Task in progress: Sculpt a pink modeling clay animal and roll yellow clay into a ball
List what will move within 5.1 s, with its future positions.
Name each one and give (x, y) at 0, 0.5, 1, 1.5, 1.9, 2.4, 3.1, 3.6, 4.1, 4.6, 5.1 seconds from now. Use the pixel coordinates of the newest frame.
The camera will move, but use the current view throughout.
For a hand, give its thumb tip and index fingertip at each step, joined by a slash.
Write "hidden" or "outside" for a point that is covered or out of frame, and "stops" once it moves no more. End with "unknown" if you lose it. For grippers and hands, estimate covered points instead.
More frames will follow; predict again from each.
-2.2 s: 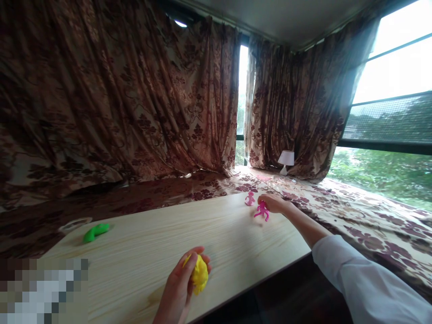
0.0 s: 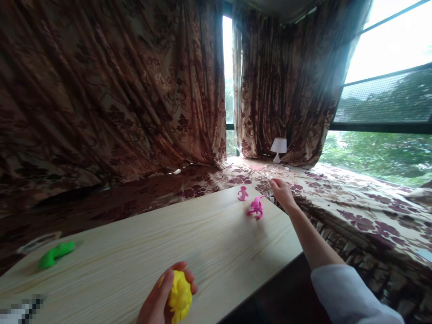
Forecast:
yellow clay lump: (180, 295) (145, 295) (167, 279) (167, 281) (183, 265) (142, 304) (150, 306) outside (152, 317) (161, 280) (163, 284)
left hand: (175, 271)/(183, 266) (144, 263)/(169, 242) (175, 264)/(188, 246) (150, 265)/(166, 247) (165, 274)/(178, 262) (151, 281)/(153, 277) (137, 293)/(151, 302) (137, 297)/(161, 309) (141, 301)/(164, 294) (145, 284)/(155, 275) (150, 291)/(161, 276)
right hand: (266, 183)/(266, 181) (147, 286)/(145, 278) (172, 266)/(164, 259) (170, 271)/(164, 259) (174, 247)/(162, 276) (152, 302)/(146, 279) (158, 287)/(154, 281) (156, 299)/(146, 302) (158, 293)/(151, 294) (164, 279)/(169, 257) (176, 266)/(164, 275)

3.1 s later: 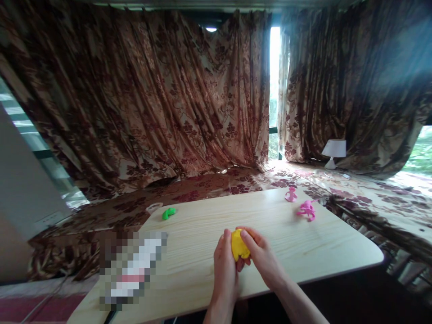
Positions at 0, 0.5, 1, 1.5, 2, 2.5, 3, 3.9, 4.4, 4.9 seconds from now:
yellow clay lump: (240, 245) (241, 252) (240, 252) (239, 236) (241, 239) (246, 244) (257, 238) (236, 236) (230, 236) (239, 241)
left hand: (233, 234)/(238, 244) (233, 237)/(246, 249) (234, 240)/(244, 243) (232, 234)/(235, 233) (236, 239)/(238, 235) (240, 238)/(236, 233) (263, 245)/(254, 230) (239, 240)/(241, 240) (237, 239)/(240, 234) (241, 240)/(249, 240)
right hand: (245, 234)/(238, 233) (246, 239)/(239, 241) (243, 239)/(238, 240) (241, 236)/(241, 225) (249, 229)/(240, 235) (254, 229)/(249, 232) (269, 226)/(261, 232) (247, 241)/(245, 226) (243, 249)/(238, 249) (247, 240)/(240, 231)

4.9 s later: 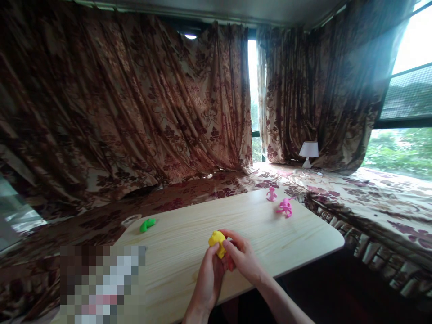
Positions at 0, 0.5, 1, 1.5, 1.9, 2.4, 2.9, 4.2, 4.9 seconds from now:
yellow clay lump: (217, 243) (220, 246) (217, 248) (219, 251) (216, 252) (230, 243) (238, 252) (230, 251) (215, 249)
left hand: (220, 241)/(227, 241) (215, 240)/(223, 248) (213, 237)/(219, 247) (215, 238)/(219, 237) (216, 237)/(220, 240) (223, 230)/(232, 235) (232, 239)/(238, 237) (220, 235)/(227, 231) (210, 228)/(217, 241)
right hand: (226, 241)/(220, 233) (221, 249)/(221, 229) (226, 243)/(223, 239) (227, 243)/(221, 240) (234, 236)/(226, 239) (227, 245)/(226, 230) (244, 226)/(237, 240) (230, 236)/(227, 249) (231, 239)/(224, 231)

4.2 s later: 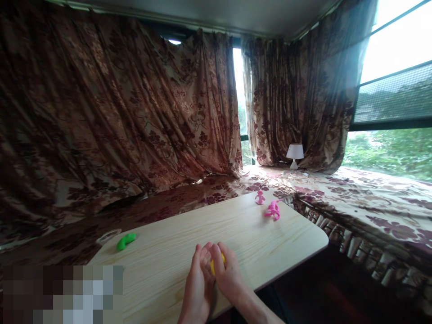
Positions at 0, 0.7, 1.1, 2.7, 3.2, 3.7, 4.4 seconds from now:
yellow clay lump: (216, 265) (198, 265) (224, 261) (212, 256) (196, 263) (222, 243) (201, 250)
left hand: (205, 248)/(213, 243) (193, 242)/(201, 256) (206, 247)/(212, 241) (210, 247)/(218, 243) (191, 246)/(201, 251) (215, 249)/(223, 246) (204, 254)/(212, 245)
right hand: (216, 248)/(213, 263) (215, 253)/(208, 245) (228, 236)/(221, 254) (211, 250)/(210, 256) (198, 268)/(190, 254) (227, 221)/(219, 240) (207, 264)/(199, 244)

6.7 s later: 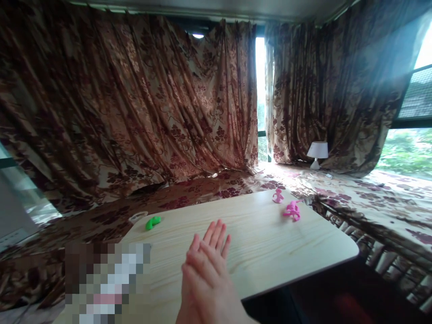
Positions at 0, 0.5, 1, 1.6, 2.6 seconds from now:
yellow clay lump: (210, 265) (200, 267) hidden hidden (213, 258)
left hand: (199, 240)/(208, 224) (200, 243)/(204, 225) (196, 241)/(210, 223) (199, 245)/(204, 225) (213, 239)/(224, 237)
right hand: (199, 275)/(188, 248) (190, 273)/(194, 237) (191, 252)/(197, 221) (185, 275)/(177, 252) (219, 275)/(209, 239)

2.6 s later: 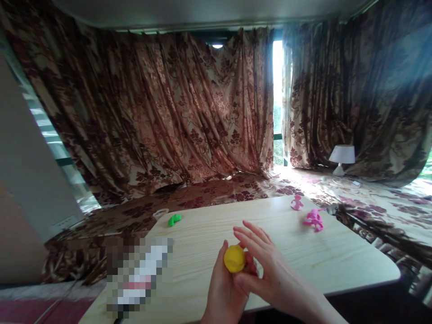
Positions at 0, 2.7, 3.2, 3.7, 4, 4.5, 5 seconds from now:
yellow clay lump: (234, 259) hidden hidden (227, 264) (233, 257) (238, 250) hidden
left hand: (234, 241)/(244, 240) (207, 241)/(223, 223) (219, 239)/(231, 219) (225, 244)/(236, 228) (215, 242)/(231, 228) (241, 253)/(237, 233) (199, 262)/(198, 240)
right hand: (242, 276)/(232, 240) (215, 288)/(200, 259) (208, 291)/(194, 268) (210, 270)/(207, 233) (212, 291)/(199, 270) (243, 225)/(235, 224) (226, 262)/(213, 251)

